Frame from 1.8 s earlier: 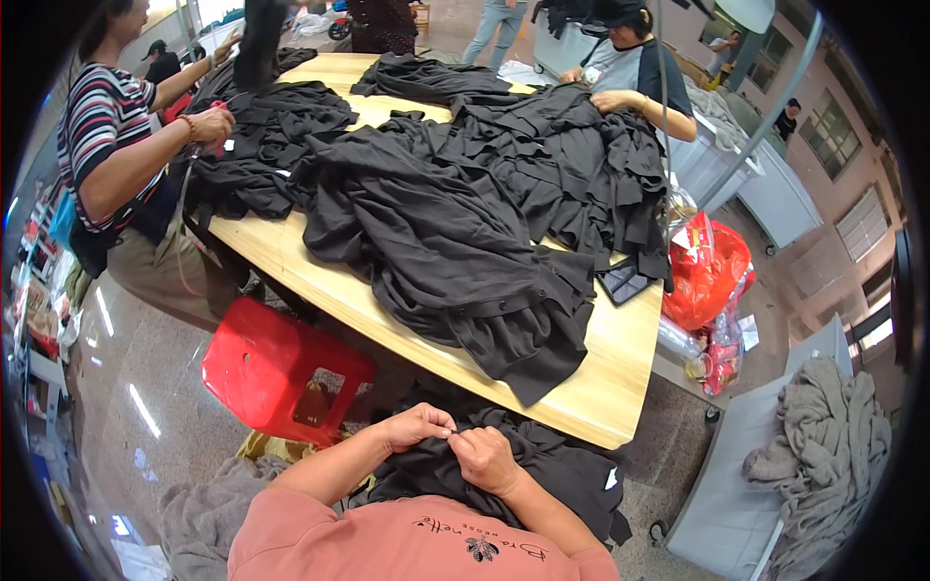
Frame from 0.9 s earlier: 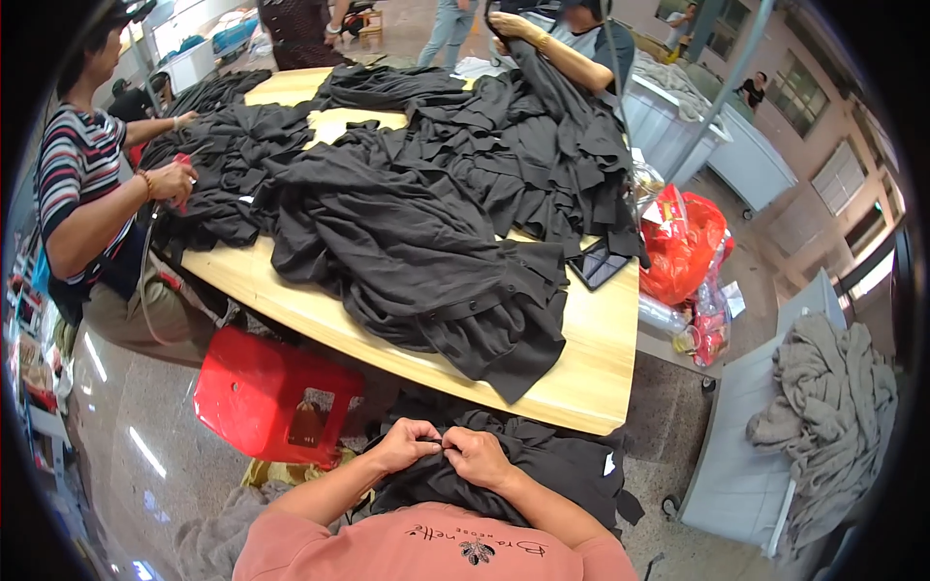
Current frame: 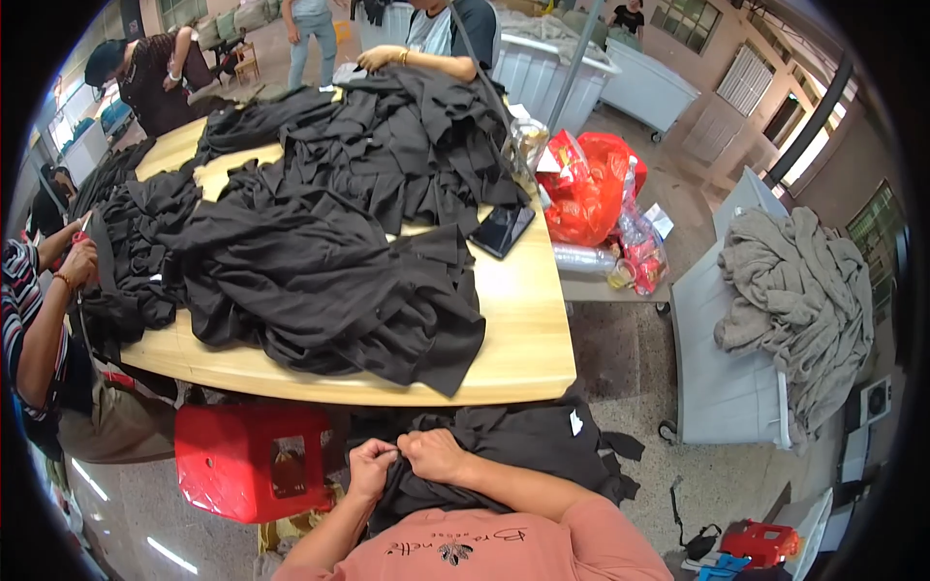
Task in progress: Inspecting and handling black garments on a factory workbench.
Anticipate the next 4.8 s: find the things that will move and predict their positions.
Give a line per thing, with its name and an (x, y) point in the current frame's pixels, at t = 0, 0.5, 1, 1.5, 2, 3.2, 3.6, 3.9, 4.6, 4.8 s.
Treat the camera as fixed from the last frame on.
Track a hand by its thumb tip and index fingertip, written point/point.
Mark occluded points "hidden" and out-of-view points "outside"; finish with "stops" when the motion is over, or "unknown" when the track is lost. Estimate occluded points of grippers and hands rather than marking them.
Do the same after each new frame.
black buttoned garment: (480, 453) (469, 460) (596, 437) (651, 552) (595, 549) hidden hidden hidden hidden hidden
black buttoned garment: hidden hidden (506, 447) (506, 447) (506, 447) (460, 469) (481, 460) (507, 457) (398, 455) (478, 449)
left hand: (396, 454)/(395, 451) (400, 444)/(397, 441) (617, 510)/(632, 494) outside/(641, 580) (547, 506)/(555, 499) (383, 538)/(378, 535) (433, 470)/(434, 444) (457, 439)/(477, 422) (325, 516)/(337, 493) (316, 442)/(314, 400)
right hand: (409, 454)/(410, 451) (413, 436)/(417, 435) (518, 446)/(524, 426) (690, 563)/(695, 561) (583, 515)/(586, 504) (540, 431)/(540, 429) (535, 467)/(536, 458) (595, 487)/(587, 482) (526, 418)/(522, 399) (649, 433)/(649, 411)

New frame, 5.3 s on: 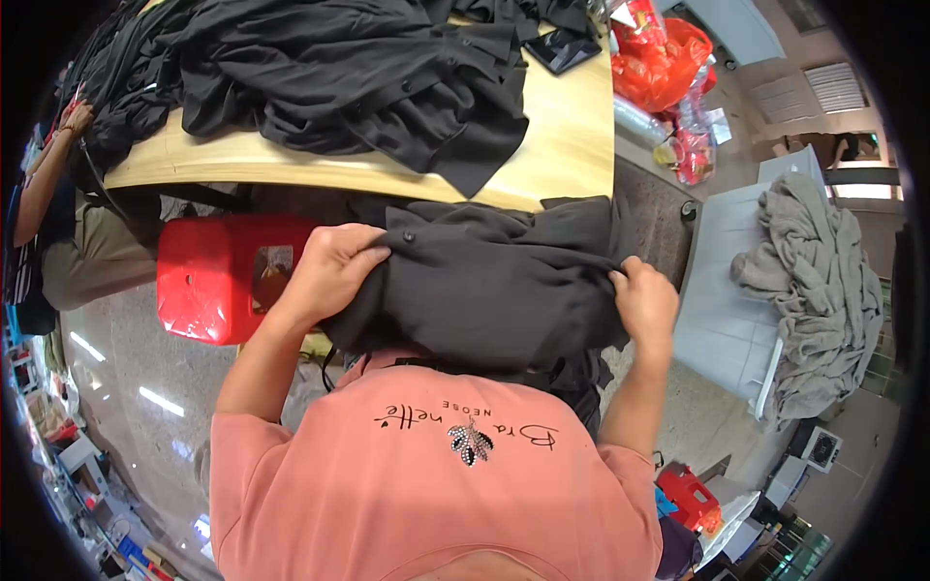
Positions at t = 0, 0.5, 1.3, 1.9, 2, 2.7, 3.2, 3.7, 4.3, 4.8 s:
black buttoned garment: (487, 283) (490, 262) (503, 255) (513, 261) (515, 261) (515, 251) (510, 255) stops
left hand: (382, 256)/(391, 245) (359, 273)/(370, 258) (372, 268)/(378, 259) (419, 267)/(427, 257) (419, 268)/(426, 258) (418, 288)/(435, 281) (423, 298)/(427, 289) (418, 287)/(427, 281) (422, 279)/(426, 271) (424, 267)/(425, 262)
right hand: (626, 276)/(636, 273) (448, 311)/(449, 285) (432, 269)/(427, 263) (438, 279)/(430, 272) (439, 278)/(433, 271) (445, 284)/(435, 278) (438, 301)/(426, 298) (432, 298)/(426, 296) (434, 282)/(431, 278) (435, 269)/(433, 259)

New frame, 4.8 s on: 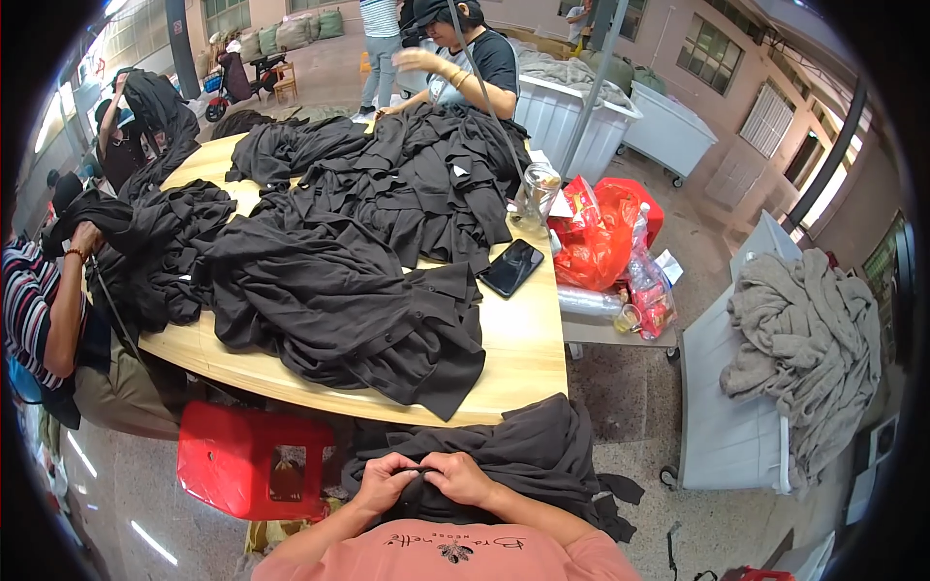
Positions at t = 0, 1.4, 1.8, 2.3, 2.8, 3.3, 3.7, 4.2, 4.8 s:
black buttoned garment: (491, 456) (458, 477) (455, 486) (455, 489) (482, 473) stops
left hand: (418, 473)/(419, 469) (423, 456)/(424, 451) (416, 445)/(415, 442) (421, 453)/(423, 447) (422, 457)/(424, 452) (420, 459)/(424, 453) (421, 454)/(422, 451) stops
right hand: (426, 474)/(424, 467) (468, 439)/(470, 437) (436, 462)/(424, 456) (437, 462)/(428, 458) (434, 465)/(431, 461) (433, 465)/(427, 462) (431, 456)/(422, 453) stops

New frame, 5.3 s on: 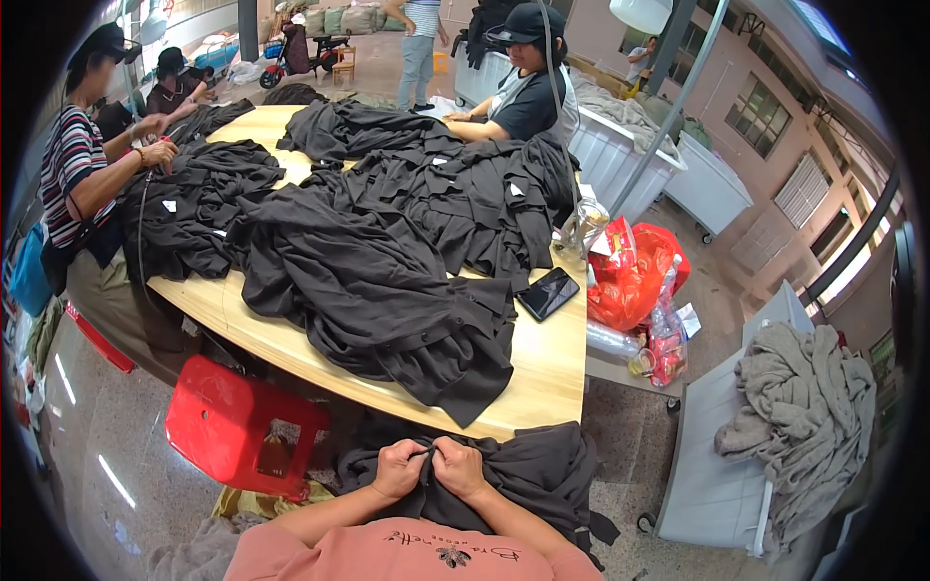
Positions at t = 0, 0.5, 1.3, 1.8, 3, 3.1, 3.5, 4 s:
black buttoned garment: (487, 476) (514, 478) (456, 489) (457, 494) stops
left hand: (423, 454)/(423, 450) (416, 449)/(419, 448) (402, 438)/(404, 437) (403, 437)/(403, 440) (418, 465)/(417, 460) stops
right hand: (439, 451)/(436, 447) (434, 450)/(435, 446) (461, 443)/(461, 439) (433, 470)/(424, 466) (432, 466)/(424, 461) stops

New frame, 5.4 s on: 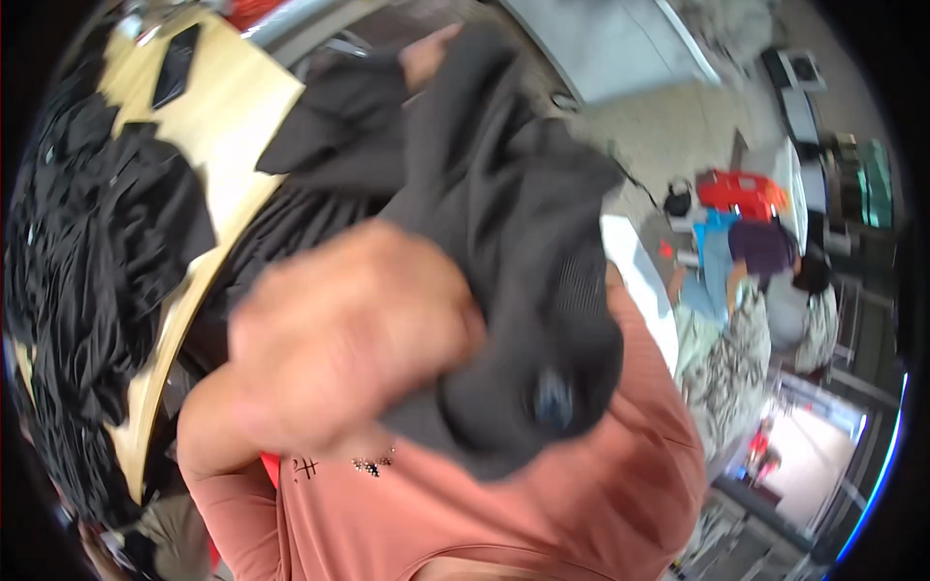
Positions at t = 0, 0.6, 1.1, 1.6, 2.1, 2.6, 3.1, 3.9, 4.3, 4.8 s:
black buttoned garment: (494, 232) (581, 292) hidden hidden hidden hidden hidden hidden hidden hidden
black buttoned garment: (291, 232) (291, 232) (291, 232) (214, 318) (195, 345) (249, 299) (248, 344) (264, 316) (175, 392) (170, 383)
left hand: (456, 378)/(446, 324) (523, 269)/(533, 261) (253, 339)/(245, 336) (272, 305)/(240, 302) (259, 458)/(251, 462) (291, 320)/(280, 287) (323, 375)/(304, 379) (301, 387)/(296, 377) (272, 414)/(273, 403) (243, 358)/(246, 342)
right hand: (460, 155)/(451, 135) (570, 301)/(581, 288) (357, 237)/(331, 225) (306, 217)/(295, 214) (345, 264)/(344, 250) (388, 345)/(381, 311) (328, 188)/(319, 179) (445, 57)/(445, 30) (290, 335)/(259, 350) (251, 316)/(249, 319)

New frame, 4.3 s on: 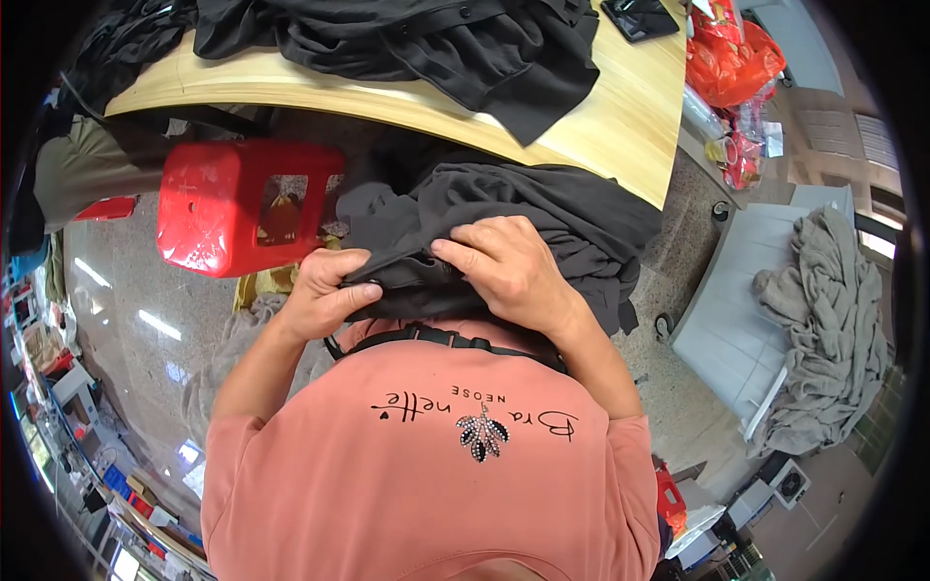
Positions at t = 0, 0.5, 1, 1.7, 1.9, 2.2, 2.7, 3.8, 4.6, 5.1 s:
black buttoned garment: (487, 232) (494, 241) (514, 243) (501, 238) (497, 231) (490, 229) (496, 232) (552, 238) (543, 226) (544, 231)
left hand: (380, 288)/(386, 278) (434, 230)/(451, 226) (451, 224)/(453, 231) (426, 248)/(432, 239) (405, 265)/(408, 253) (408, 262)/(410, 255) (418, 258)/(407, 258) (444, 242)/(446, 235) (441, 229)/(438, 226) (443, 212)/(439, 207)
right hand: (476, 270)/(455, 248) (500, 233)/(495, 231) (497, 288)/(495, 277) (489, 239)/(487, 228) (477, 239)/(469, 225) (474, 257)/(461, 251) (462, 295)/(451, 287) (470, 255)/(462, 244) (451, 236)/(443, 222) (457, 211)/(455, 203)

